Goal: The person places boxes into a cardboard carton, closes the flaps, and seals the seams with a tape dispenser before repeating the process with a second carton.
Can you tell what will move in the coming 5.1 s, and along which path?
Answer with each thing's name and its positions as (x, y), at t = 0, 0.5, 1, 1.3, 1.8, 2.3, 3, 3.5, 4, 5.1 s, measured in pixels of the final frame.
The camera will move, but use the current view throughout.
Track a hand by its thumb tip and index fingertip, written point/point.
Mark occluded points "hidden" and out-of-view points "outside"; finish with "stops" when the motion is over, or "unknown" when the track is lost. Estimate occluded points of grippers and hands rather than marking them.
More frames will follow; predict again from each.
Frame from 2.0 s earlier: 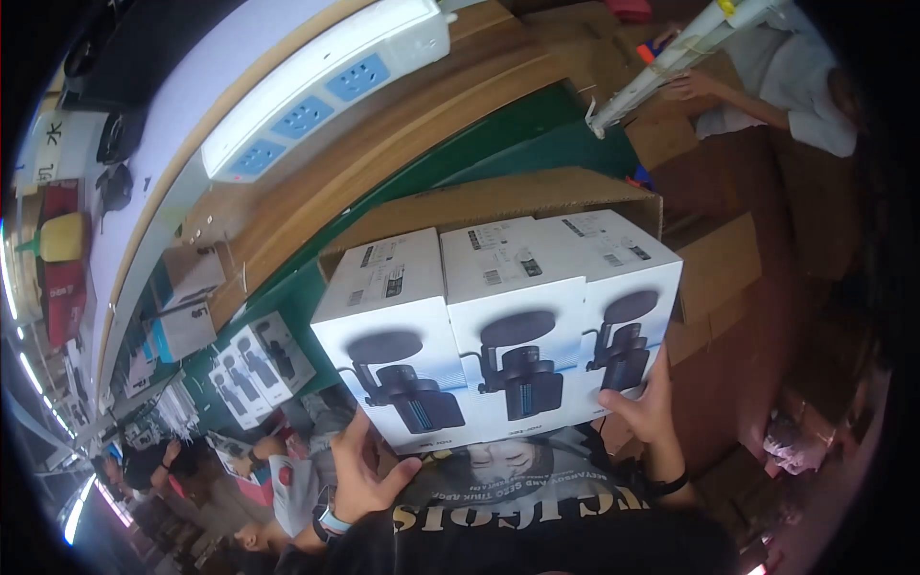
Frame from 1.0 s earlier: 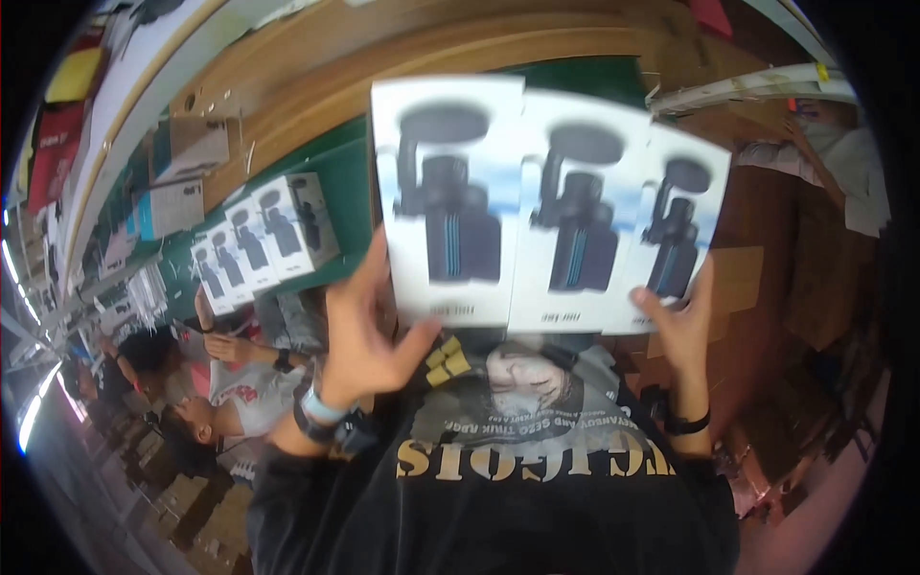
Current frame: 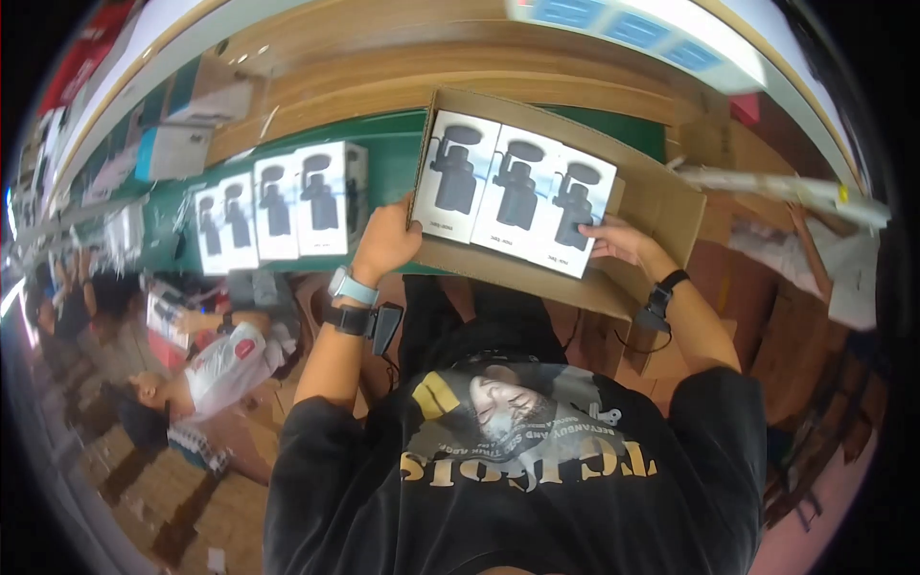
bunch of three white microphone boxes: (517, 194) (531, 194) (531, 194) (531, 194) (531, 194) (531, 194) (547, 214) (534, 217) (544, 203) hidden
white microphone box: (331, 198) (340, 176) (297, 237) (640, 261) (669, 235) (653, 234) (701, 251) (668, 258) hidden hidden
brown cardboard carton: (553, 208) (553, 208) (542, 194) (601, 215) (538, 195) (542, 204) (564, 223) (558, 227) (556, 207) (547, 229)
orange and blue tape dispenser: (692, 254) (692, 254) (692, 254) (692, 254) (692, 254) (692, 254) (692, 254) (692, 254) (692, 254) (709, 241)
left hand: (424, 218)/(416, 200) (374, 193)/(324, 168) (307, 272)/(224, 205) (580, 266)/(565, 173) (645, 243)/(616, 176) (622, 273)/(609, 243) (408, 208)/(379, 230) (431, 207)/(412, 216) (487, 279)/(494, 233) (463, 185)/(424, 169)
right hand: (586, 225)/(583, 222) (669, 261)/(678, 251) (643, 283)/(673, 245) (634, 296)/(678, 237) (635, 301)/(675, 249) (649, 301)/(678, 252) (701, 277)/(703, 277) (689, 255)/(699, 257) (615, 233)/(629, 236) (704, 243)/(710, 218)

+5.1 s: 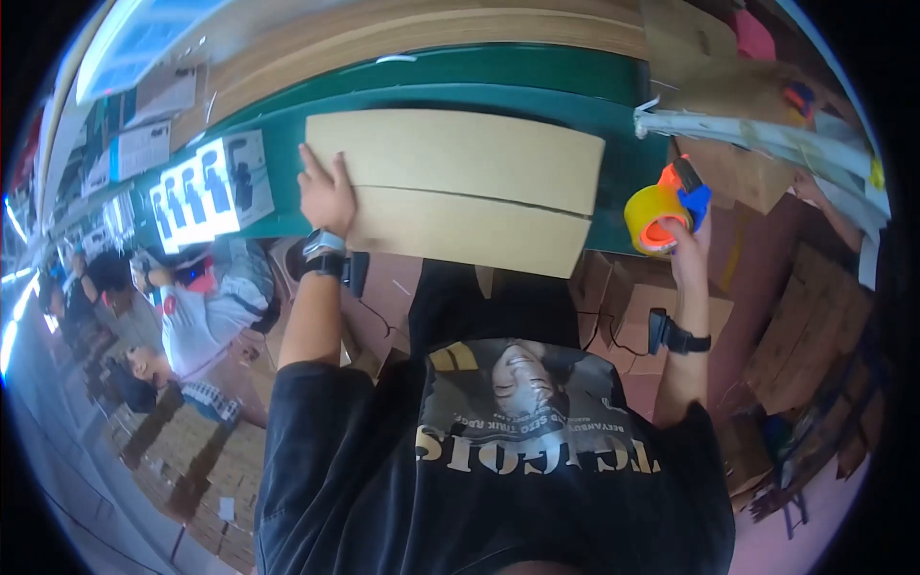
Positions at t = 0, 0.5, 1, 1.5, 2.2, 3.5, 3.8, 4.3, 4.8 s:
brown cardboard carton: (453, 190) (439, 182) (435, 177) (466, 168) (475, 184) (508, 190) (522, 190) (495, 194) (466, 186)
orange and blue tape dispenser: (667, 208) (491, 189) (453, 193) (404, 184) (386, 185) (666, 232) (633, 157) (617, 253) (546, 264)
left hand: (338, 156)/(301, 147) (402, 163)/(388, 150) (353, 166)/(366, 174) (359, 181)/(367, 191) (362, 212)/(355, 149) (593, 254)/(593, 223) (576, 274)/(604, 239) (571, 267)/(603, 233) (560, 270)/(580, 250)
right hand: (659, 211)/(674, 177) (494, 198)/(489, 164) (460, 210)/(449, 174) (422, 198)/(411, 170) (421, 218)/(393, 182) (672, 230)/(677, 215) (645, 148)/(637, 132) (617, 250)/(628, 226) (544, 300)/(552, 288)

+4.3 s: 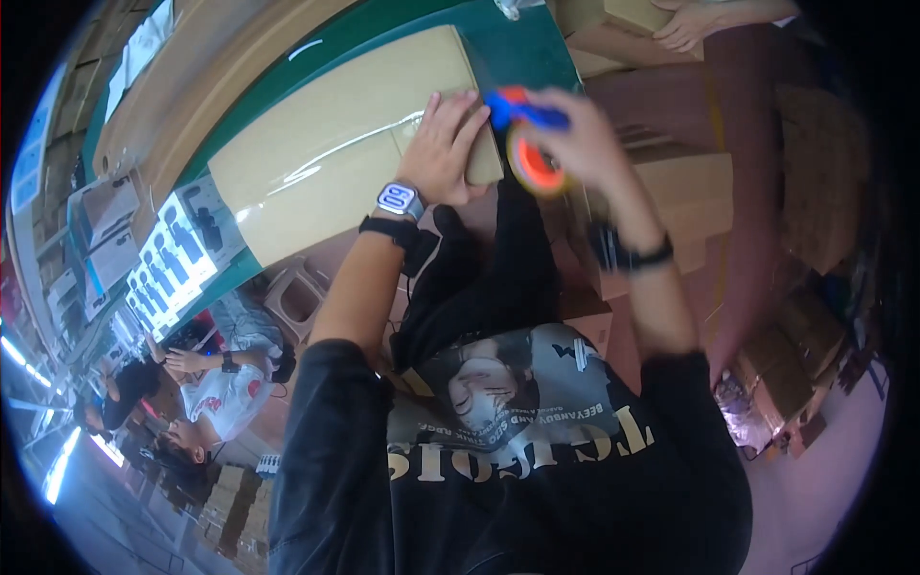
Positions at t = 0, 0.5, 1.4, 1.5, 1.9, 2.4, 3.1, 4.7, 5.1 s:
brown cardboard carton: (352, 147) (325, 155) (335, 158) (335, 158) (408, 159) (444, 183) (462, 179) (438, 148) (420, 145)
orange and blue tape dispenser: (529, 139) (470, 198) (404, 12) (402, 15) (478, 299) (602, 58) (638, 263) (621, 269) (513, 120)
left hand: (484, 181)/(490, 122) (468, 188)/(478, 156) (405, 234)/(389, 206) (345, 262)/(344, 260) (350, 112)/(320, 99) (517, 118)/(474, 74) (513, 132)/(488, 82) (555, 80)/(536, 46) (400, 134)/(361, 92)
right hand: (520, 132)/(521, 103) (481, 233)/(488, 217) (423, 15)/(409, 5) (416, 17)/(406, 12) (497, 296)/(478, 269) (613, 57)/(599, 31) (634, 252)/(641, 219) (627, 283)/(637, 257) (525, 131)/(552, 96)

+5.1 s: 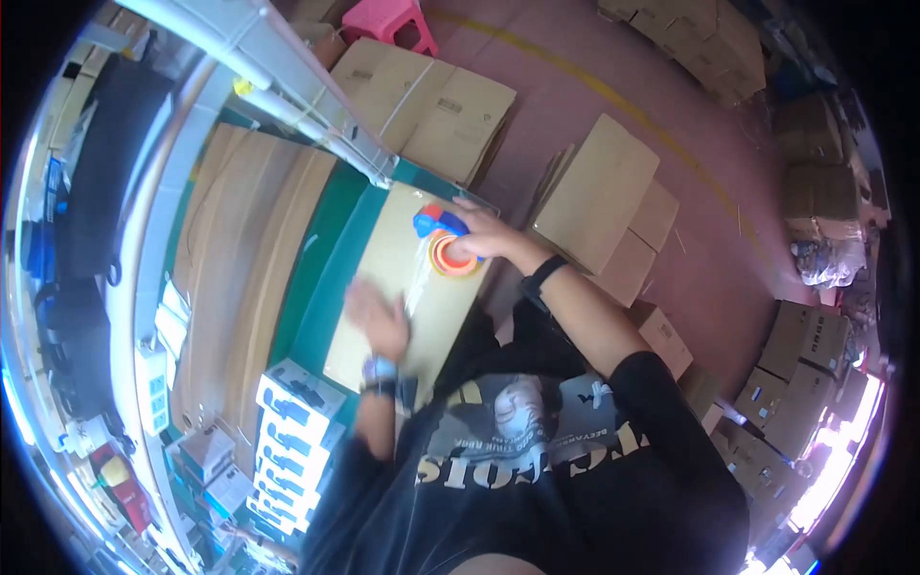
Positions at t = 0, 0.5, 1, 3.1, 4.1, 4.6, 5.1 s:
brown cardboard carton: (410, 295) (458, 292) (700, 267) hidden hidden hidden hidden
orange and blue tape dispenser: (447, 241) (501, 241) (751, 233) (413, 326) (386, 377) (428, 353) (439, 263)
brown cardboard carton: hidden hidden hidden (505, 522) (505, 522) (577, 473) (430, 420)
left hand: (396, 297)/(357, 286) (359, 354)/(371, 369) (637, 318)/(637, 317) unknown
right hand: (457, 243)/(457, 208) (519, 247)/(519, 228) (757, 239)/(753, 227) (415, 319)/(393, 321) (382, 379)/(377, 382) (434, 350)/(416, 344) (458, 253)/(403, 270)

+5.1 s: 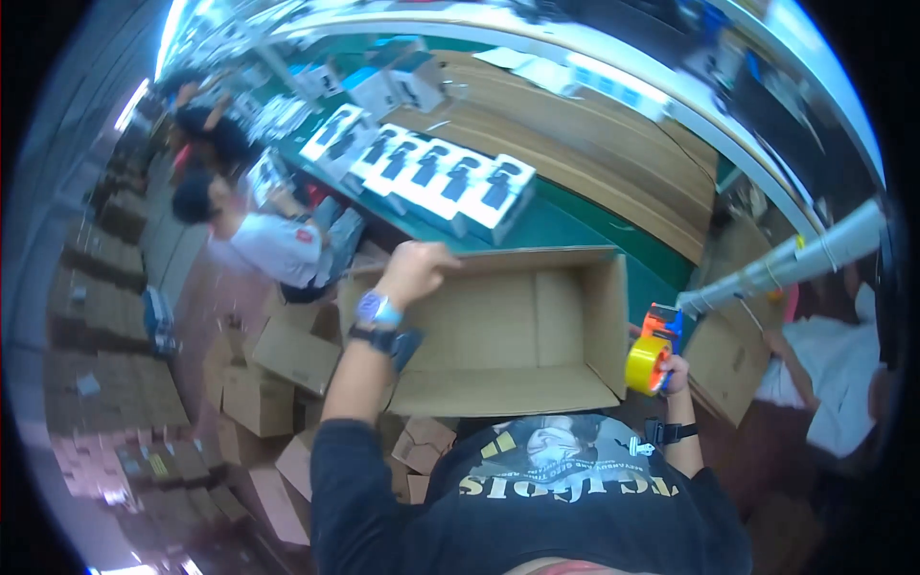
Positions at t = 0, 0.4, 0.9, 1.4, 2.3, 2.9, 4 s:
orange and blue tape dispenser: (654, 352) (655, 388) hidden hidden hidden hidden hidden
brown cardboard carton: (489, 331) (605, 278) (596, 289) (596, 289) (616, 305) (585, 288) (603, 304)
white microphone box: (339, 141) (339, 141) (339, 141) (340, 139) (552, 242) (528, 244) (538, 246)
left hand: (432, 269)/(455, 263) (594, 231)/(610, 221) (357, 206)/(344, 192) (322, 159)/(322, 127) (552, 215)/(534, 200) (542, 274)/(519, 236) (516, 216)/(508, 183)
right hand: (664, 368)/(645, 322) (657, 377)/(656, 377) (664, 439)/(659, 444) (510, 401)/(509, 402) (560, 321)/(565, 336) (555, 317)/(560, 330) (592, 340)/(597, 337)

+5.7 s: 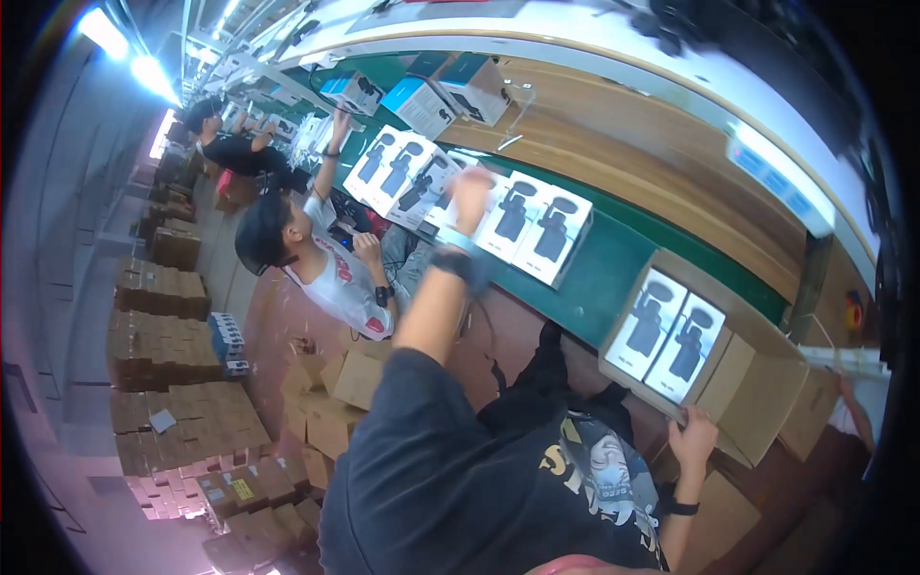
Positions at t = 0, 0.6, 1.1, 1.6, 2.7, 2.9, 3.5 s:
brown cardboard carton: (712, 356) (706, 368) (739, 407) (713, 370) (701, 380) (694, 359) (715, 364)
white microphone box: (413, 177) (428, 178) (741, 388) (726, 369) (723, 370) (723, 370) hidden
white microphone box: (374, 160) (374, 160) (374, 160) (374, 160) (414, 177) (484, 246) (711, 360)
left hand: (492, 182)/(493, 182) (431, 201)/(416, 154) (734, 375)/(733, 338) (727, 386)/(722, 333) (419, 195)/(389, 161) (492, 240)/(492, 214) (748, 372)/(727, 337)
right hand: (672, 421)/(683, 410) (679, 424)/(689, 419) (685, 454)/(694, 441) (685, 450)/(696, 438) (709, 461)/(715, 443) (702, 451)/(708, 439) (702, 472)/(721, 454)

